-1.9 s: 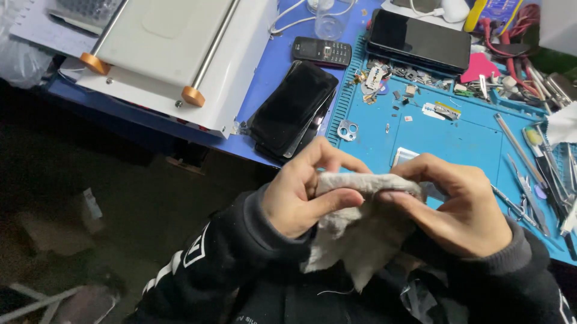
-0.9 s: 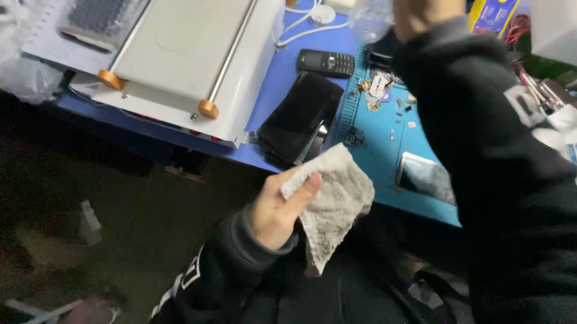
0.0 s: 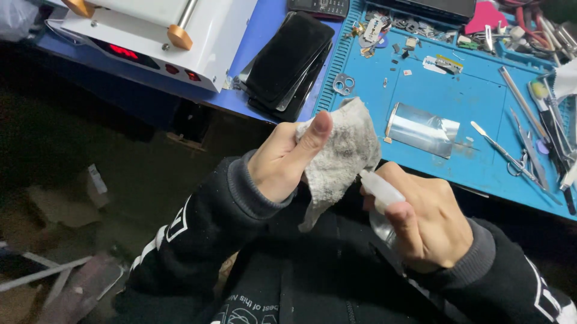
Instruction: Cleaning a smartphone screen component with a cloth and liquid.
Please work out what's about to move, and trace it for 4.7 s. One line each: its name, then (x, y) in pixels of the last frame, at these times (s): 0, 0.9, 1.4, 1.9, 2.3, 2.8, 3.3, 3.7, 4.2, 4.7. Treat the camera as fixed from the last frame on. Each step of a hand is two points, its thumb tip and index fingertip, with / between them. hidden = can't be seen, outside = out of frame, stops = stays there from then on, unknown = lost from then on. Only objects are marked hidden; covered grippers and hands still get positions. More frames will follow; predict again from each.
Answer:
white cleaning cloth: (339, 157) (334, 138) (368, 139) (427, 165) (455, 188) (485, 166) (465, 187) (486, 186) (455, 183) (453, 172)
clear spray bottle: (383, 209) outside outside outside hidden hidden hidden hidden hidden hidden
left hand: (324, 121)/(352, 150) (323, 118)/(347, 126) (362, 114)/(379, 129) (428, 145)/(416, 147) (439, 169)/(426, 163) (452, 165)/(463, 143) (437, 189)/(442, 190) (448, 168)/(442, 157) (455, 164)/(445, 155) (442, 139)/(446, 138)

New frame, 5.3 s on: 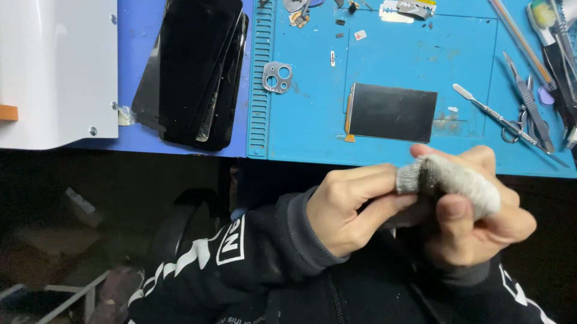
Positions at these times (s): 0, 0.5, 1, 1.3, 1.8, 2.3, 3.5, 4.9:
white cleaning cloth: (444, 184) (495, 139) (393, 136) (376, 125) (374, 136) (371, 136) (357, 102) (363, 99)
left hand: (401, 198)/(415, 187) (359, 160)/(374, 133) (355, 146)/(353, 70) (350, 141)/(349, 63) (351, 146)/(349, 63) (346, 148)/(348, 63) (344, 141)/(343, 45) (369, 150)/(362, 49)
right hand: (436, 195)/(433, 158) (462, 170)/(456, 144) (411, 148)/(394, 130) (399, 138)/(378, 115) (403, 148)/(380, 126) (399, 146)/(379, 126) (382, 139)/(369, 109) (386, 140)/(372, 106)

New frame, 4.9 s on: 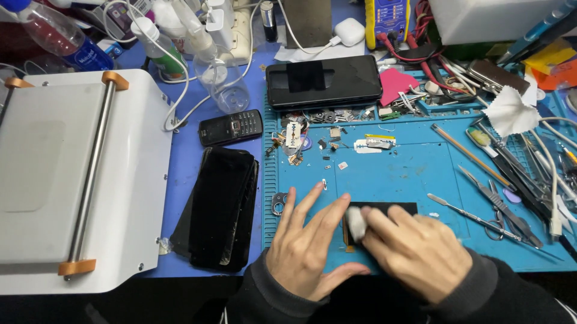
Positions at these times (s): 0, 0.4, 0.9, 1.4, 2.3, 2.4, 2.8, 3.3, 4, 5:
white cleaning cloth: (356, 223) (358, 240) (360, 242) (357, 235) (377, 241) (384, 217) (378, 251) (379, 232) (402, 220) (409, 225)
left hand: (369, 272)/(342, 197) (372, 276)/(342, 200) (366, 273)/(331, 197) (357, 267)/(328, 197) (350, 259)/(337, 203) stops
right hand: (384, 256)/(364, 228) (386, 260)/(371, 238) (386, 252)/(370, 233) (386, 246)/(368, 229) (404, 248)/(383, 232) (403, 244)/(385, 229) (407, 259)/(386, 242) (405, 244)/(392, 234) (417, 245)/(399, 230) (424, 241)/(399, 221)

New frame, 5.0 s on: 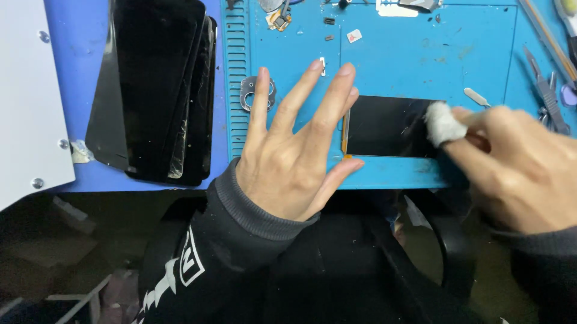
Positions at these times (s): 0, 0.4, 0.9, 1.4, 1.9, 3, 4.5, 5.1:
white cleaning cloth: (444, 124) (423, 131) (427, 137) (409, 123) (430, 115) (433, 153) (493, 157) (445, 159)
left hand: (356, 168)/(348, 89) (353, 168)/(347, 91) (353, 167)/(346, 90) (354, 166)/(345, 89) (355, 169)/(346, 92) (367, 209)/(344, 95) (376, 200)/(348, 93) (377, 200)/(363, 93)
right hand: (457, 147)/(432, 118) (454, 153)/(426, 127) (454, 158)/(425, 128) (439, 142)/(421, 126) (440, 145)/(421, 121) (450, 178)/(426, 152) (487, 187)/(476, 168) (461, 184)/(442, 157)

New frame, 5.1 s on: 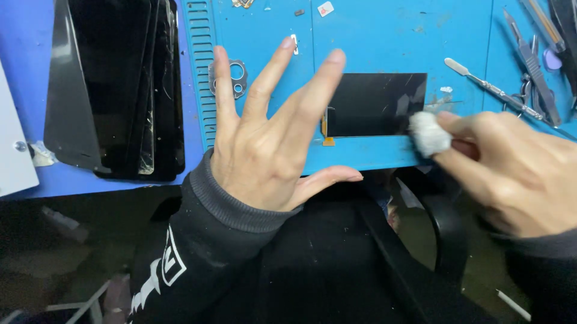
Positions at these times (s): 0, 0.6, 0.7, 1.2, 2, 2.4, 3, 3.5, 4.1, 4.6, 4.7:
white cleaning cloth: (429, 134) (424, 143) (425, 148) (430, 139) (447, 151) (425, 138) (415, 110) (415, 101) (387, 128) (372, 117) (363, 133)
left hand: (361, 183)/(334, 69) (380, 188)/(388, 136) (377, 181)/(385, 137) (377, 178)/(385, 138) (378, 181)/(387, 140) (377, 179)/(386, 137) (375, 166)/(380, 144) (380, 169)/(371, 160) (363, 183)/(363, 148) (344, 171)/(333, 152) (343, 170)/(331, 152)
right hand: (447, 159)/(426, 133) (449, 163)/(429, 143) (451, 167)/(430, 144) (453, 157)/(431, 140) (460, 168)/(448, 153) (444, 152)/(422, 127) (432, 142)/(415, 118) (427, 127)/(415, 110) (421, 142)/(405, 126) (397, 137)/(383, 121) (388, 130)/(372, 114)

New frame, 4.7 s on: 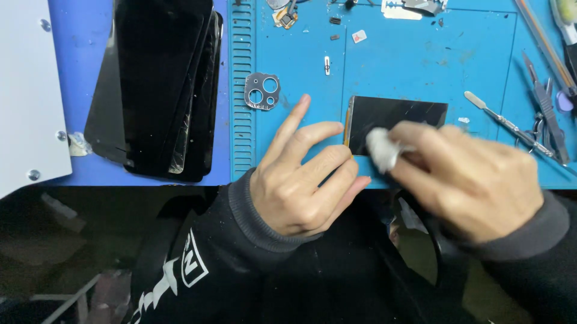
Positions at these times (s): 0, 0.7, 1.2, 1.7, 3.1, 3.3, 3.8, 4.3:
white cleaning cloth: (382, 149) (409, 124) (402, 116) (405, 110) (405, 113) stops
right hand: (406, 149)/(393, 133) (441, 142)/(410, 122) (450, 142)/(405, 118) (438, 129)/(411, 113) (432, 131)/(406, 116) (433, 135)/(405, 117) (446, 141)/(410, 117) (434, 128)/(408, 116)

